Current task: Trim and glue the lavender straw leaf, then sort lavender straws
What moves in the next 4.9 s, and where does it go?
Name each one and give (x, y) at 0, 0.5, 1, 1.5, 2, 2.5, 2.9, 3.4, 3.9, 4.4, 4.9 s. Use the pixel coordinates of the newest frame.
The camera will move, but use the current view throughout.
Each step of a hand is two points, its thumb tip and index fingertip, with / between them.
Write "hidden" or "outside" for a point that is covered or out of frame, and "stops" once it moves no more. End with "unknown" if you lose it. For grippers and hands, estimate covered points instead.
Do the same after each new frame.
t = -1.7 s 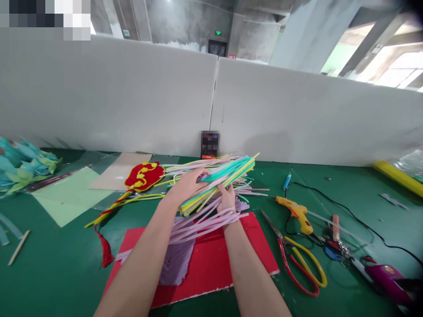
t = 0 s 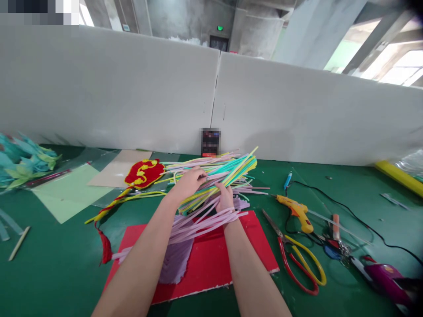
left hand: (205, 178)/(208, 179) (203, 177)/(207, 179) (203, 177)/(206, 178) (204, 178)/(207, 179) (205, 179)/(209, 179) (207, 180)/(210, 181) (208, 182)/(210, 183) (210, 180)/(213, 182) (221, 190)/(218, 184) (217, 183)/(218, 186) (215, 185)/(217, 188)
right hand: (216, 183)/(220, 180) (213, 181)/(217, 178) (213, 181)/(216, 177) (213, 181)/(217, 177) (214, 180)/(217, 177) (214, 180)/(218, 175) (214, 180)/(217, 175) (220, 183)/(222, 179) (227, 184)/(220, 178) (225, 185)/(220, 178) (224, 186)/(222, 183)

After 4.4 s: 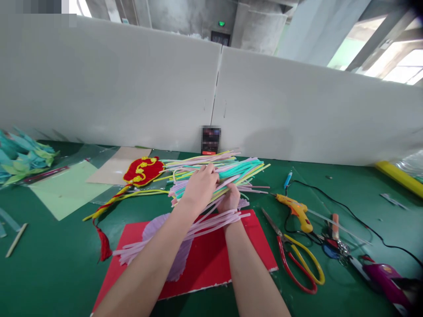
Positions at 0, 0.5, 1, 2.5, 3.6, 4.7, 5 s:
pair of lavender straws: hidden hidden hidden hidden (221, 173) (231, 168) (239, 134)
left hand: (216, 181)/(218, 185) (215, 183)/(216, 187) (214, 183)/(216, 184) (211, 186)/(213, 187) (209, 178)/(210, 180) (220, 170)/(222, 175) (199, 158)/(200, 166)
right hand: (225, 183)/(220, 177) (224, 185)/(222, 181) (224, 182)/(222, 179) (221, 183)/(218, 173) (217, 183)/(221, 171) (221, 178)/(225, 170) (224, 179)/(226, 174)

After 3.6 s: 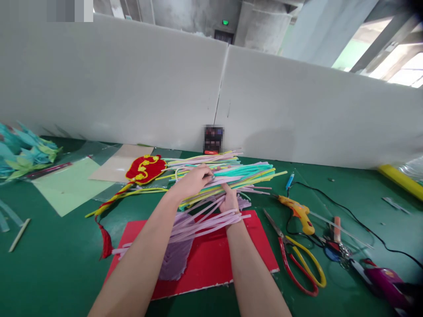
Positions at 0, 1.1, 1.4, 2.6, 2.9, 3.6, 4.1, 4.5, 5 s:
pair of lavender straws: (223, 173) (234, 168) (244, 134) (150, 178) (177, 236) hidden hidden hidden hidden
left hand: (211, 177)/(213, 180) (224, 169)/(225, 175) (204, 157)/(205, 165) (100, 238)/(113, 234) (171, 238)/(174, 245) (211, 186)/(215, 183) (205, 183)/(207, 182) (206, 181)/(208, 175) (207, 181)/(205, 172)
right hand: (220, 183)/(224, 171) (223, 177)/(228, 169) (226, 179)/(228, 174) (232, 178)/(230, 174) (232, 178)/(229, 174) unknown

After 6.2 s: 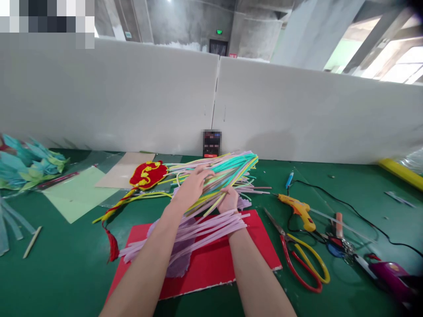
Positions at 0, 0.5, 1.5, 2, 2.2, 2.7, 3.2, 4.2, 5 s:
left hand: (202, 180)/(216, 176) (210, 187)/(215, 178) (205, 183)/(211, 177) (208, 186)/(212, 178) (207, 185)/(212, 179) (209, 180)/(211, 182) (217, 186)/(217, 192) (206, 179)/(206, 164) (202, 178)/(202, 166)
right hand: (222, 189)/(224, 187) (220, 185)/(223, 182) (214, 184)/(219, 179) (214, 181)/(218, 178) (214, 181)/(217, 177) (216, 180)/(218, 175) (216, 180)/(218, 177) (214, 181)/(215, 181) (212, 184)/(216, 181)

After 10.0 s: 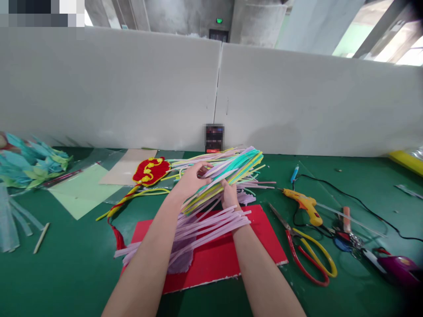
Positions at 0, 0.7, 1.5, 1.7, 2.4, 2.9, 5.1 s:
bundle of multicolored straws: (221, 176) (223, 177) (222, 178) (223, 179) (242, 173) (239, 173) (222, 167)
single lavender straw: (221, 167) (223, 165) (191, 223) hidden hidden hidden hidden
left hand: (211, 181)/(213, 169) (212, 169)/(211, 171) (191, 228)/(194, 226) (202, 232)/(194, 209) (201, 219)/(198, 199) (224, 183)/(226, 182) (216, 173)/(218, 157)
right hand: (219, 178)/(223, 172) (222, 176)/(223, 175) (225, 177)/(226, 177) (225, 178)/(226, 177) (246, 169)/(246, 171) (243, 170)/(242, 172) (232, 187)/(230, 187)

